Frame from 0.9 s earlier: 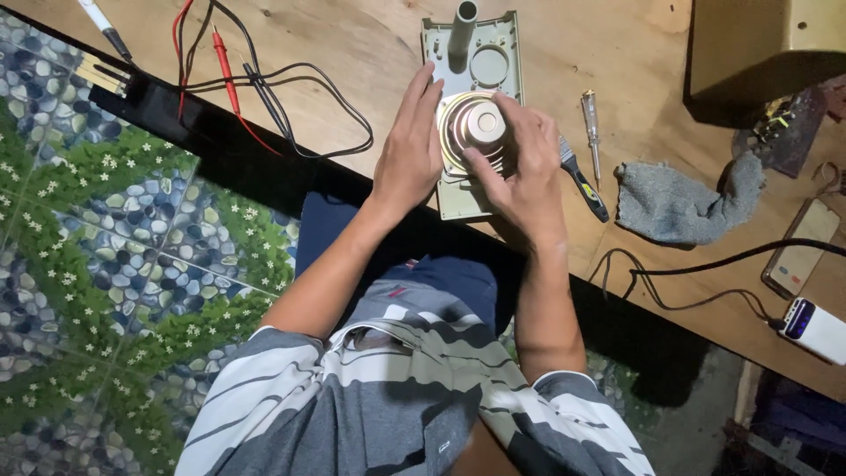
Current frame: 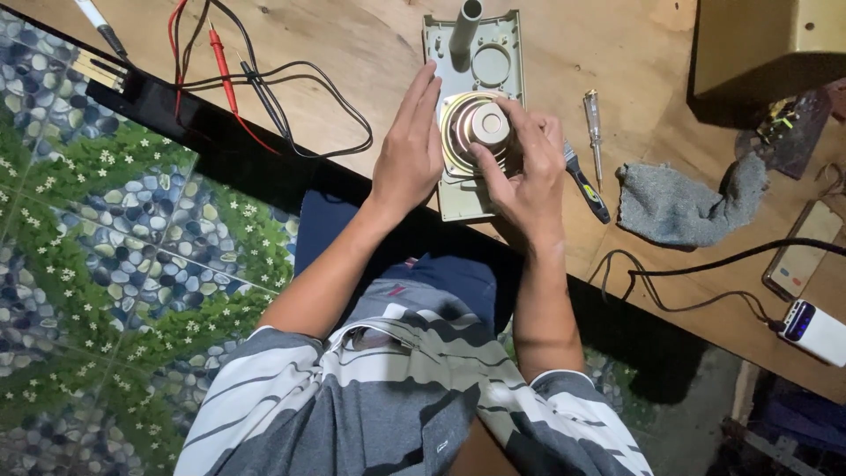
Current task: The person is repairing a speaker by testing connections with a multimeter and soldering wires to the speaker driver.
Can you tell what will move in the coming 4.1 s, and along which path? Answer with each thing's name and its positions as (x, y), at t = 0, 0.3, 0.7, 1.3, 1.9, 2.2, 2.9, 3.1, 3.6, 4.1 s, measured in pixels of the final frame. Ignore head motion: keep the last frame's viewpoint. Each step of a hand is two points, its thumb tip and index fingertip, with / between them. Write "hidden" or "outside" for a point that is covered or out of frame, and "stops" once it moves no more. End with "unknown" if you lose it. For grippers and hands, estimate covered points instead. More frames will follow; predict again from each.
left hand: (432, 117)/(440, 78) (430, 127)/(450, 93) (427, 124)/(446, 92) (453, 126)/(467, 92) (427, 139)/(462, 90) (429, 131)/(464, 91) (433, 106)/(417, 60) (436, 108)/(417, 57) (435, 111)/(423, 62) (433, 115)/(430, 62)
right hand: (474, 141)/(498, 102) (502, 149)/(548, 103) (524, 155)/(527, 133) (542, 160)/(525, 145) (527, 165)/(523, 146) (531, 165)/(523, 147) (524, 142)/(538, 103) (474, 142)/(512, 97) (471, 127)/(508, 97) (471, 127)/(509, 96)

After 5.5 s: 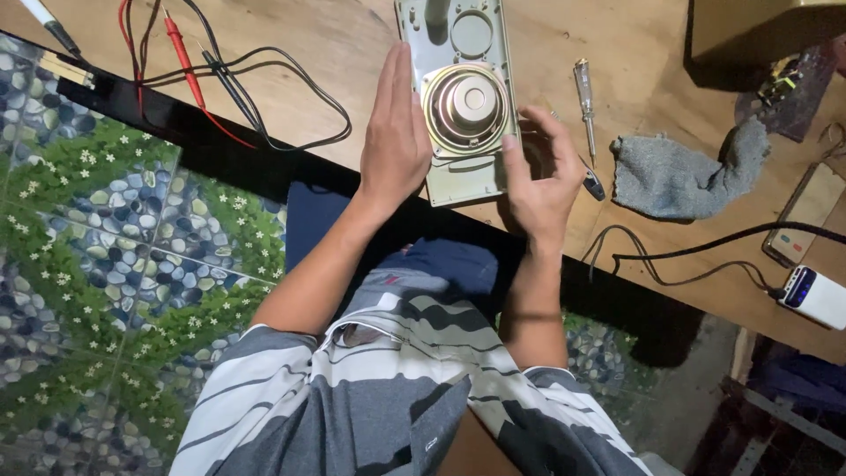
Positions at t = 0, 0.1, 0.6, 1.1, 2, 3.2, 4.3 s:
round metal speaker driver: (467, 108) (467, 108) (467, 108) (467, 108) (469, 106) (474, 116) (487, 103)
left hand: (413, 98)/(405, 47) (412, 99)/(404, 48) (412, 98)/(405, 45) (414, 99)/(409, 44) (414, 101)/(433, 67) (493, 163)/(484, 98) (475, 169)/(484, 109)
right hand: (511, 137)/(528, 109) (524, 134)/(530, 113) (526, 136)/(521, 125) (519, 139)/(510, 132) (522, 140)/(511, 136) (612, 49)/(623, 23) outside

